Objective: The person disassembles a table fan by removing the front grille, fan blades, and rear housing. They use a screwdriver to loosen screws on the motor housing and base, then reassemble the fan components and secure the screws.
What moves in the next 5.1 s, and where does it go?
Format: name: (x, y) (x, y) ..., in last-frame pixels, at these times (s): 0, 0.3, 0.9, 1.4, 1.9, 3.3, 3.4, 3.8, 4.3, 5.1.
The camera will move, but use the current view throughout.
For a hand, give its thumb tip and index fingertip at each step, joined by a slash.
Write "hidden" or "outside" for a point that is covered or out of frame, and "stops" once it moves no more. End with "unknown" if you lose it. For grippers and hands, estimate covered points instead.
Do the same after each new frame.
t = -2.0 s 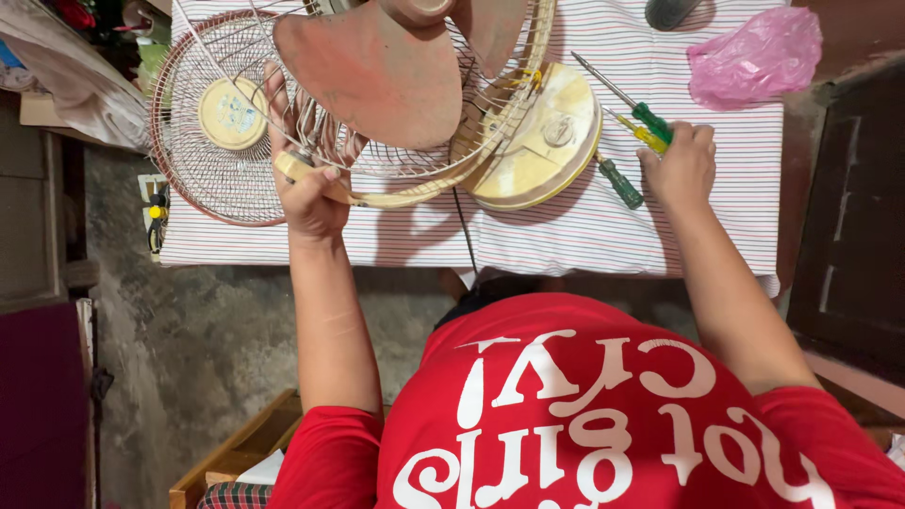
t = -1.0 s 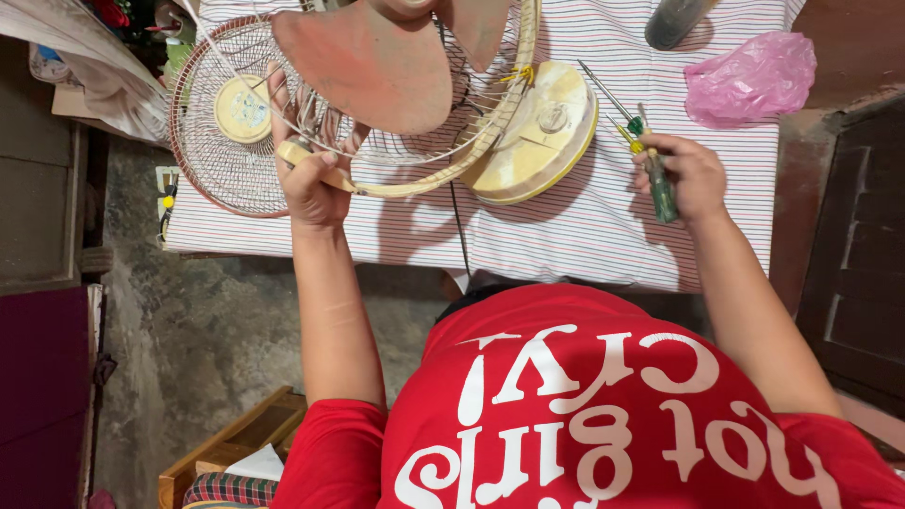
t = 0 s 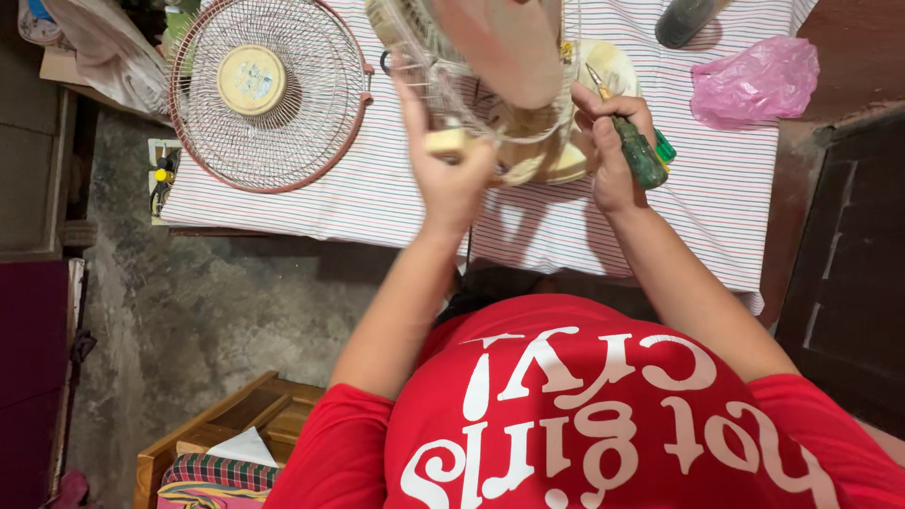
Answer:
cream table fan: (495, 78) (538, 44) (617, 13) (650, 7) outside outside outside outside outside outside
dark green-handled screwdriver: (625, 133) (647, 138) (698, 174) (742, 177) (749, 132) (633, 107) (608, 76) (599, 38) outside outside
left hand: (484, 138)/(396, 57) (630, 125)/(522, 41) (626, 135)/(609, 41) outside outside (545, 30)/outside (555, 11)/outside outside (529, 56)/outside (546, 29)/(512, 2)
right hand: (605, 125)/(605, 108) (624, 133)/(629, 100) (657, 149)/(733, 112) (693, 167)/(745, 121) (701, 121)/(743, 67) (597, 91)/(597, 74) (573, 63)/(570, 51) (567, 36)/(573, 30) outside/(583, 3) outside

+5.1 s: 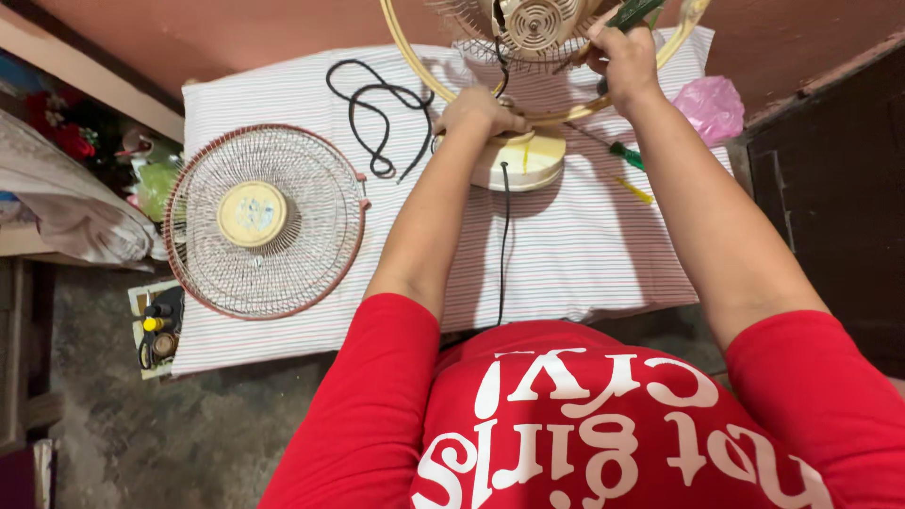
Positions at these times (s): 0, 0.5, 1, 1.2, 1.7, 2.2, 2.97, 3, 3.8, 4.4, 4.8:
cream table fan: (530, 40) outside (499, 5) (518, 18) (530, 17) (525, 14) (522, 17) (522, 18) (522, 18) (528, 23) (532, 24)
dark green-handled screwdriver: (615, 25) (597, 20) (564, 29) (571, 33) (575, 39) (571, 36) (563, 34) (564, 35) (558, 35) (588, 51) (586, 50)
left hand: (527, 132)/(488, 112) (540, 104)/(494, 101) (538, 107)/(486, 94) (543, 113)/(491, 97) (546, 115)/(495, 97) (545, 114)/(494, 97) (542, 116)/(493, 99) stops
right hand: (599, 29)/(599, 28) (583, 39)/(578, 33) (554, 43)/(550, 46) (558, 48)/(555, 38) (561, 53)/(557, 40) (561, 51)/(549, 50) (556, 57)/(561, 49) (554, 57)/(561, 46) (551, 59)/(547, 50) (559, 56)/(568, 58) (557, 58)/(566, 55)

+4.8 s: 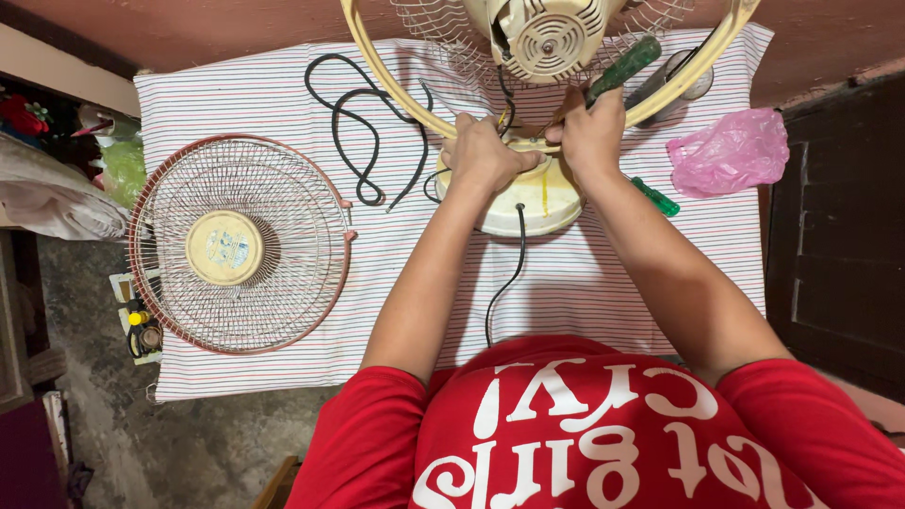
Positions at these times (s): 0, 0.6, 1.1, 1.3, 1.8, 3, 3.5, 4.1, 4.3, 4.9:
cream table fan: (544, 48) (551, 62) (540, 59) (542, 63) (532, 55) (505, 69) (507, 56) (524, 69) (535, 61) (548, 51)
dark green-handled screwdriver: (605, 82) (605, 70) (582, 77) (589, 81) (579, 74) (731, 143) (596, 206) (598, 203) (599, 201) (582, 212)
left hand: (540, 163)/(497, 135) (540, 165)/(502, 135) (536, 163)/(493, 125) (536, 165)/(494, 123) (538, 162)/(497, 124) (534, 159)/(482, 123) (538, 159)/(489, 123) (542, 166)/(507, 123) stops
right hand: (571, 89)/(581, 84) (565, 101)/(574, 78) (546, 109)/(546, 114) (547, 115)/(543, 113) (546, 107)/(544, 108) (688, 148)/(695, 151) (594, 231)/(610, 220) (572, 178)/(579, 166) (581, 193)/(590, 181) (596, 235)/(571, 215)

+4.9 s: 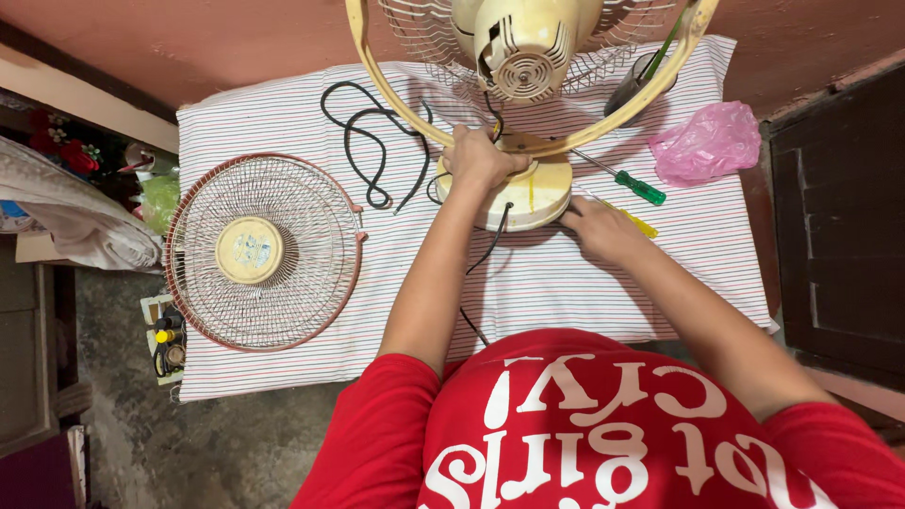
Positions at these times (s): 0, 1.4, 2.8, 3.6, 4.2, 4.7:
cream table fan: (523, 68) (522, 62) (464, 148) (453, 118) stops
dark green-handled screwdriver: (568, 212) (568, 198) (572, 139) (519, 98) (529, 90) (498, 77)
left hand: (528, 163)/(491, 137) (539, 175)/(494, 171) (532, 210)/(531, 210) (466, 107)/(454, 95) (473, 131)/(424, 74) (474, 125)/(431, 75)
right hand: (582, 233)/(559, 216) (547, 229)/(548, 216) (585, 164)/(572, 159) (532, 124)/(535, 102) (539, 104)/(561, 93) (517, 88)/(540, 70)

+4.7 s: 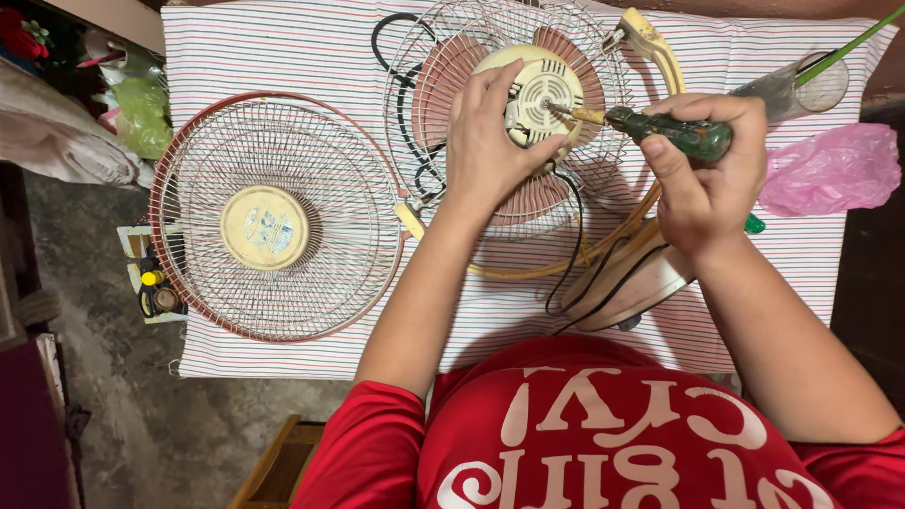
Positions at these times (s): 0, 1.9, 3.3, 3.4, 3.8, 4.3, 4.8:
cream table fan: (537, 124) (546, 125) (548, 125) (543, 122) (521, 116) (506, 107) (506, 108)
dark green-handled screwdriver: (639, 127) hidden (671, 207) stops
small yellow screwdriver: (730, 260) (730, 260) (807, 253) (871, 234) (621, 125) (576, 108) (579, 106)
left hand: (560, 141)/(516, 64) (552, 126)/(503, 45) (543, 127)/(490, 53) (543, 128)/(486, 56) (535, 124)/(478, 55) stops

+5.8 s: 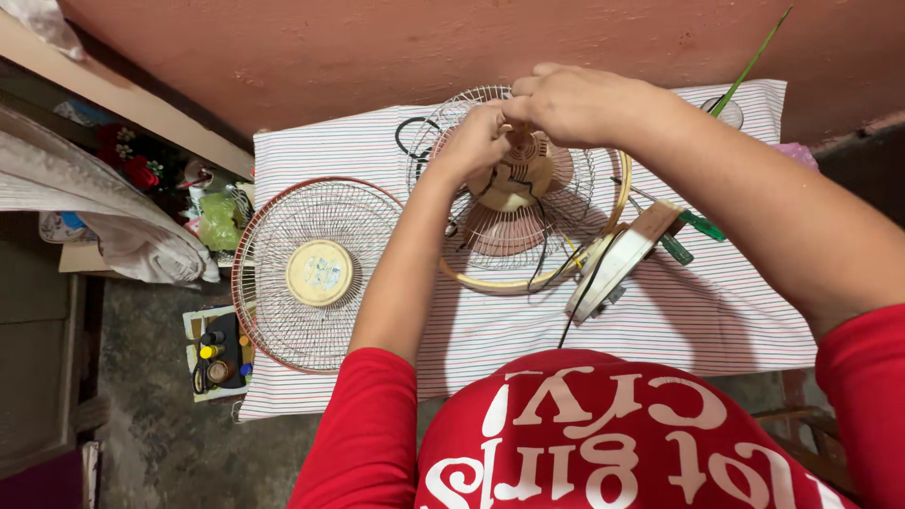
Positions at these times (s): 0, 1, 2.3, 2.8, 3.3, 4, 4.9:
small yellow screwdriver: hidden (546, 115) (536, 101) (533, 98) (530, 96) (521, 113) (540, 98)
left hand: (507, 140)/(523, 120) (517, 179)/(479, 138) (520, 120)/(526, 102) (511, 126)/(519, 108) (526, 116)/(516, 93) (501, 135)/(503, 103) (522, 127)/(530, 106)
right hand: (531, 126)/(522, 124) (553, 109)/(565, 89) (519, 111)/(531, 75) (520, 118)/(515, 96) (526, 104)/(521, 71) (527, 117)/(515, 106) (526, 105)/(544, 87)

